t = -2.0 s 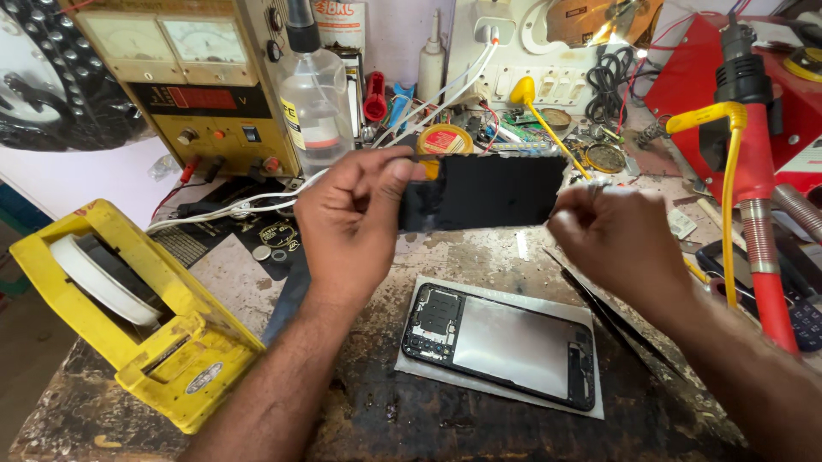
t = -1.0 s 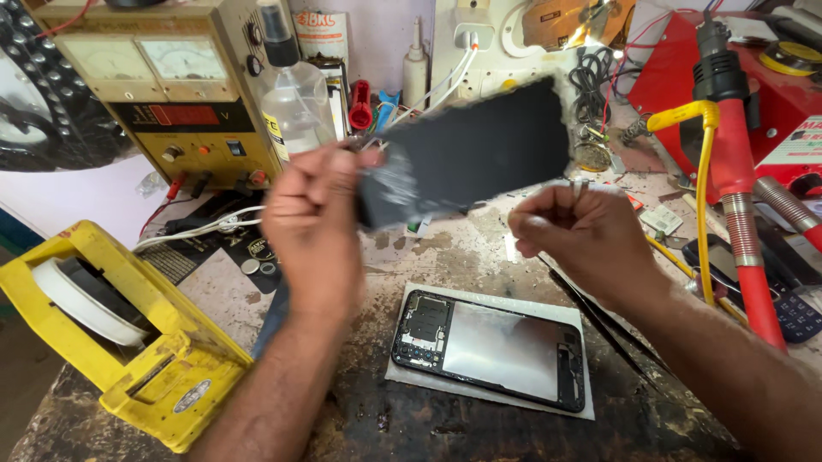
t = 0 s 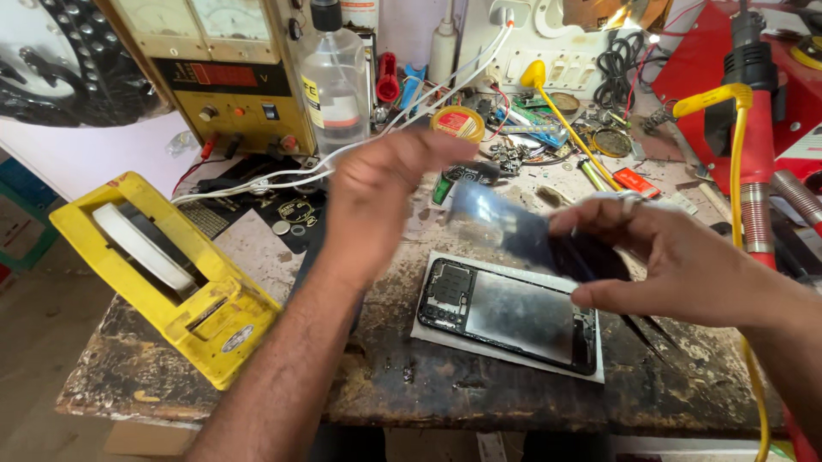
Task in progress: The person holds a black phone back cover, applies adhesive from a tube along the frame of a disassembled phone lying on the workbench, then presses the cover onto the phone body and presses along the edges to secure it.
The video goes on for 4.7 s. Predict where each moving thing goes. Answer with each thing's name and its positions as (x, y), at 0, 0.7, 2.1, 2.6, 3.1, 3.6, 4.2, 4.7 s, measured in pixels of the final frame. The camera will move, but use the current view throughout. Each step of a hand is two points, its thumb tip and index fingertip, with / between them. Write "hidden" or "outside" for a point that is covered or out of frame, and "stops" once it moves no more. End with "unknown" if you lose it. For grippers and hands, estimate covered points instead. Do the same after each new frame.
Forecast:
glossy black phone back cover: (537, 239) (511, 307) (515, 300) (521, 308) (517, 312) (515, 306) (514, 305) (523, 234)
left hand: (419, 142)/(434, 158) (463, 222)/(446, 209) (468, 246)/(450, 235) (463, 356)/(484, 253) (462, 348)/(486, 251) (435, 344)/(455, 230) (440, 334)/(448, 249) (455, 286)/(437, 210)
right hand: (579, 300)/(562, 246) (542, 363)/(518, 288) (534, 348)/(522, 265) (599, 374)/(600, 255) (585, 377)/(589, 274) (572, 380)/(576, 266) (562, 369)/(565, 273) (680, 219)/(677, 196)

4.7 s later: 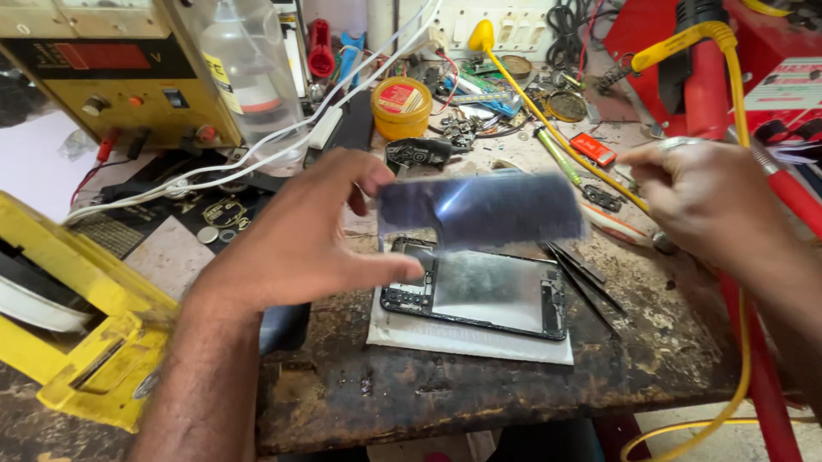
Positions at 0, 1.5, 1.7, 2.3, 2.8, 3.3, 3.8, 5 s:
glossy black phone back cover: (478, 212) (483, 165) stops
small black camera lens cover: (601, 198) (477, 208) (495, 226) (493, 198) (484, 193) (482, 193) (476, 196) (415, 296)
left hand: (409, 276)/(384, 193) (488, 249)/(478, 182) (485, 274)/(511, 190) (477, 227)/(513, 160) (459, 211)/(486, 169) (454, 199)/(462, 167) (419, 151)/(427, 123) (407, 137)/(409, 124)
right hand: (635, 179)/(632, 155) (507, 215)/(499, 197) (552, 168)/(543, 168) (542, 192)/(545, 168) (513, 184)/(499, 158) (513, 223)/(507, 195) (490, 227)/(499, 200) (438, 304)/(425, 293)

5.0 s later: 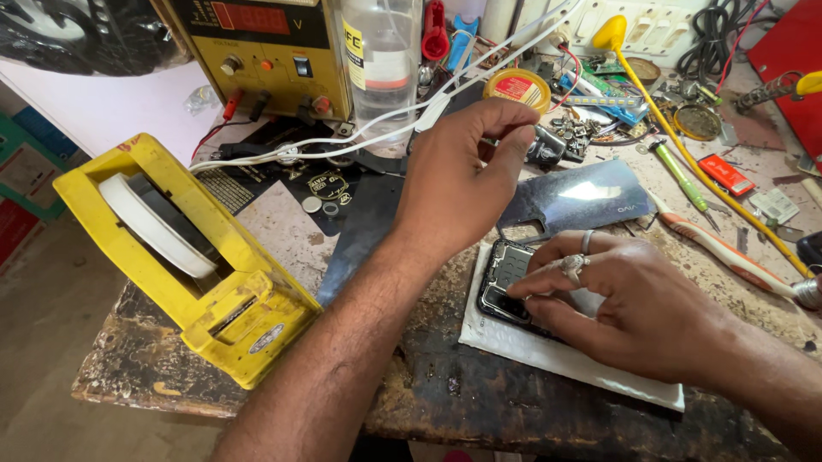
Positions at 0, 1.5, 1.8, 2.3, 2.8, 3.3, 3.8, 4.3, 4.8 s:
glossy black phone back cover: (574, 199) (574, 199) (574, 199) (573, 205) (638, 183) (587, 305) (584, 305) (581, 306) (608, 260)
phone body with exposed battery: (572, 302) (572, 302) (572, 302) (572, 302) (572, 302) (572, 302) (572, 302) (572, 302) (608, 262)
small black camera lens cover: (505, 303) (503, 303) (500, 303) (507, 303) (507, 303) (507, 303) (507, 303) (507, 303) (520, 245)
left hand: (526, 136)/(529, 123) (510, 160)/(512, 147) (509, 154)/(511, 141) (493, 167)/(487, 162) (488, 142)/(485, 143) (519, 238)/(496, 220) (501, 261)/(503, 226) (502, 264)/(508, 221) (530, 133)/(493, 124)
right hand: (527, 315)/(511, 300) (544, 315)/(518, 305) (556, 333)/(527, 334) (603, 239)/(578, 173) (672, 250)/(670, 180) (631, 374)/(612, 292) (629, 377)/(605, 293) (609, 383)/(599, 287) (624, 316)/(657, 243)

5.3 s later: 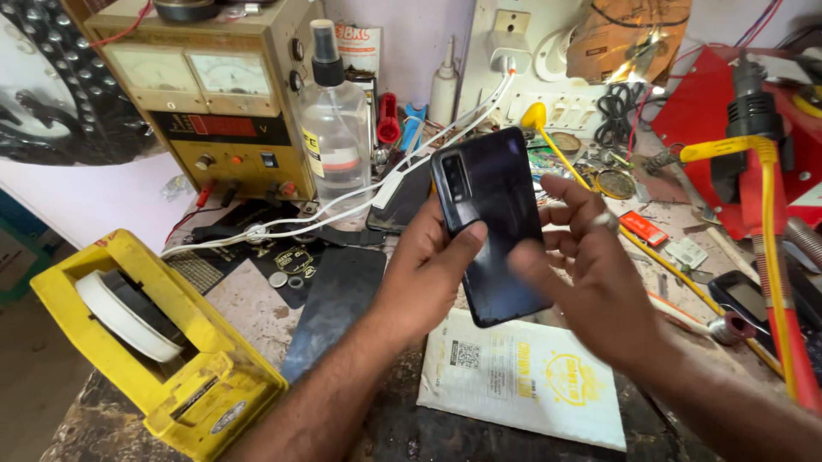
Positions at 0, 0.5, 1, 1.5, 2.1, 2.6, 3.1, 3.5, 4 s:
glossy black phone back cover: (493, 225) (510, 256) (502, 253) (499, 255) (496, 255) (496, 254) (503, 253) (514, 265) (505, 268)
phone body with exposed battery: (493, 225) (515, 259) (505, 261) (504, 263) (501, 263) (500, 261) (512, 256) (527, 269) (523, 272)
small black camera lens cover: (455, 177) (481, 194) (478, 195) (474, 196) (473, 198) (471, 197) (482, 202) (491, 225) (484, 214)
left hand: (484, 229)/(488, 199) (492, 252)/(504, 227) (495, 262)/(502, 227) (488, 256)/(495, 231) (488, 252)/(492, 228) (484, 249)/(487, 232) (496, 256)/(505, 222) (510, 267)/(519, 240) (530, 233)/(530, 218)
right hand: (516, 257)/(542, 183) (552, 264)/(529, 241) (527, 297)/(505, 251) (520, 295)/(497, 250) (507, 327)/(497, 230) (501, 343)/(521, 212) (527, 270)/(515, 249) (560, 249)/(547, 227) (584, 202)/(568, 198)

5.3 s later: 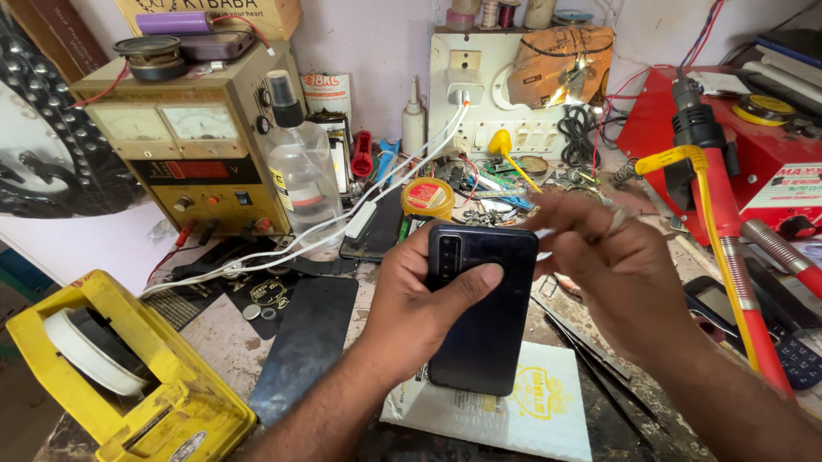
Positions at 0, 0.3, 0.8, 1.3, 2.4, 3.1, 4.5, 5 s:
glossy black phone back cover: (480, 308) (493, 310) (503, 307) (516, 316) (533, 338) (514, 320) (527, 311) (503, 271)
phone body with exposed battery: (480, 308) (493, 310) (503, 307) (516, 316) (533, 338) (514, 320) (527, 311) (503, 271)
small black camera lens cover: (448, 258) (468, 272) (482, 277) (501, 279) (534, 282) (520, 259) (527, 249) (475, 204)
left hand: (497, 271)/(492, 249) (515, 288)/(504, 267) (531, 295)/(507, 258) (542, 308)/(483, 203) (513, 301)/(484, 195) (514, 298)/(513, 285) (509, 298)/(522, 289) (482, 263)/(498, 262)
right hand: (560, 242)/(541, 214) (557, 264)/(546, 243) (548, 274)/(532, 238) (530, 262)/(518, 244) (551, 249)/(531, 249) (554, 263)/(529, 225) (542, 258)/(544, 202) (545, 251)/(530, 244)

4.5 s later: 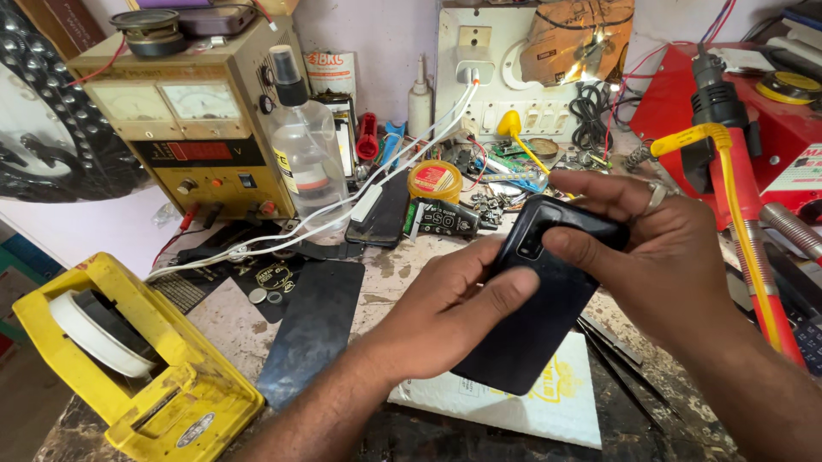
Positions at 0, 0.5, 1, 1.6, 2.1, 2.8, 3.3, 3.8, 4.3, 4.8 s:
glossy black phone back cover: (537, 295) (513, 254) (507, 234) (499, 229) (489, 214) (509, 183) (503, 196) (481, 172) (463, 177) (438, 191)
phone body with exposed battery: (537, 295) (513, 254) (507, 234) (499, 229) (489, 214) (509, 183) (503, 196) (481, 172) (463, 177) (438, 191)
small black camera lens cover: (538, 232) (485, 187) (479, 171) (467, 170) (447, 148) (475, 114) (457, 129) (411, 124) (386, 155) (348, 184)
left hand: (520, 282)/(532, 273) (492, 246)/(507, 245) (485, 244)/(504, 229) (491, 254)/(496, 234) (475, 234)/(485, 210) (498, 265)/(466, 160) (501, 285)/(456, 164) (495, 251)/(487, 203) (485, 240)/(479, 235) (471, 245)/(470, 216)
right hand: (553, 241)/(556, 183) (556, 235)/(540, 227) (545, 249)/(525, 232) (537, 252)/(515, 252) (528, 266)/(513, 229) (541, 247)/(529, 197) (542, 246)/(531, 204) (535, 273)/(532, 212) (502, 291)/(516, 224) (521, 266)/(505, 245)

